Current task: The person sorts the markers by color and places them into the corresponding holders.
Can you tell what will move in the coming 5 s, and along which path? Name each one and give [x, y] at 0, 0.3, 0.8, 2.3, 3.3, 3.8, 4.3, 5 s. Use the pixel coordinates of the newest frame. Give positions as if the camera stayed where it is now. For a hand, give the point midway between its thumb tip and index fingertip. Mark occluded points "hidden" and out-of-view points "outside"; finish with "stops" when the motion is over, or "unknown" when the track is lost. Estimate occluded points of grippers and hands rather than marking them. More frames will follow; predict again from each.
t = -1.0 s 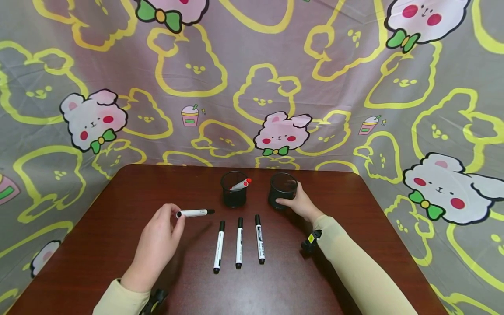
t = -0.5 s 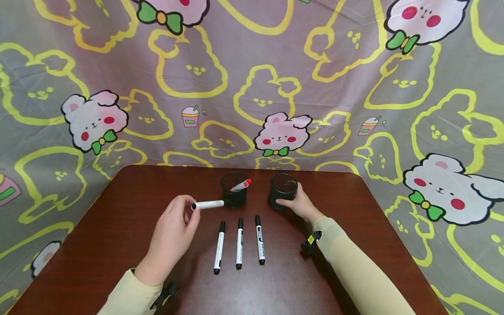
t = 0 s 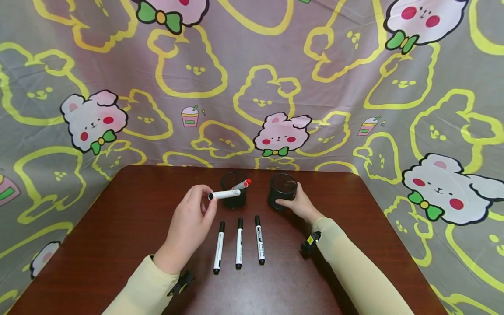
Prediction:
white marker with black cap: [228, 193] [236, 186] [251, 178] [271, 181] [278, 186] [281, 187] stops
left hand: [213, 198] [222, 191] [237, 182] [263, 179] [274, 181] [279, 182] [280, 185] [281, 187]

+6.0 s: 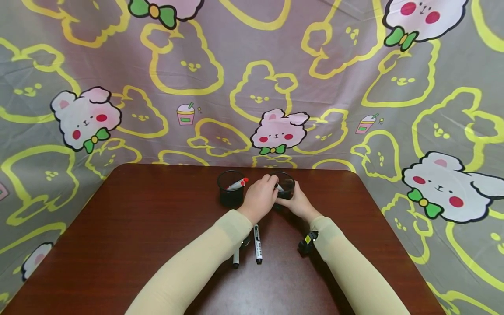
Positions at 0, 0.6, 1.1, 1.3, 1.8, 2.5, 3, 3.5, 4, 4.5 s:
left hand: [277, 187] [267, 182] [256, 182] [253, 185] [246, 192] [228, 200] [223, 207] [220, 216] [217, 226] [217, 238]

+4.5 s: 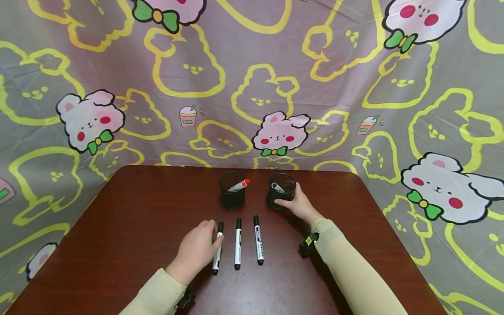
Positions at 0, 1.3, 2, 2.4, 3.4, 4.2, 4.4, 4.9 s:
white marker with black cap: [218, 249] [218, 249] [217, 246] [217, 246] [215, 237] [210, 227] [208, 225] [210, 222]
left hand: [218, 239] [218, 251] [219, 250] [218, 252] [209, 247] [209, 231] [209, 230] [209, 226]

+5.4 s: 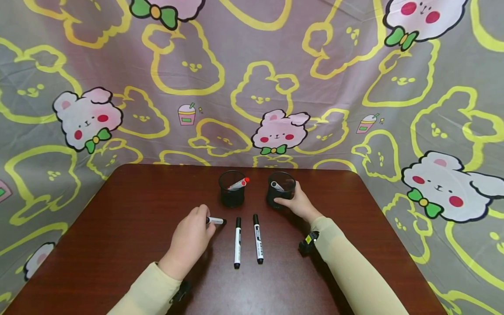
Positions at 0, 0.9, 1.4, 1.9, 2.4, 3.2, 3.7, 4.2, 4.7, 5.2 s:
white marker with black cap: [213, 220] [216, 221] [216, 221] [219, 212] [228, 203] [244, 188] [255, 184] [269, 184] [275, 184] [277, 185]
left hand: [208, 223] [209, 221] [209, 219] [212, 212] [218, 205] [236, 190] [249, 186] [263, 186] [270, 186] [273, 186]

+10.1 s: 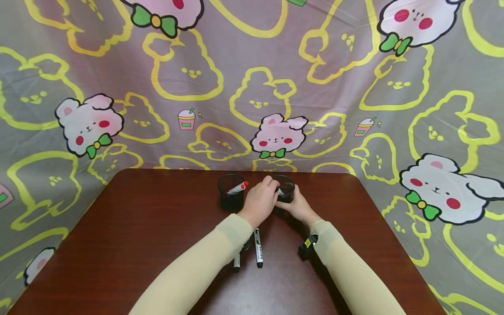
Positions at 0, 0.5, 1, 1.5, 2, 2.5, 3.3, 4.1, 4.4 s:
left hand: [278, 190] [270, 188] [264, 193] [257, 196] [250, 199] [244, 204] [242, 217] [236, 238] [237, 244]

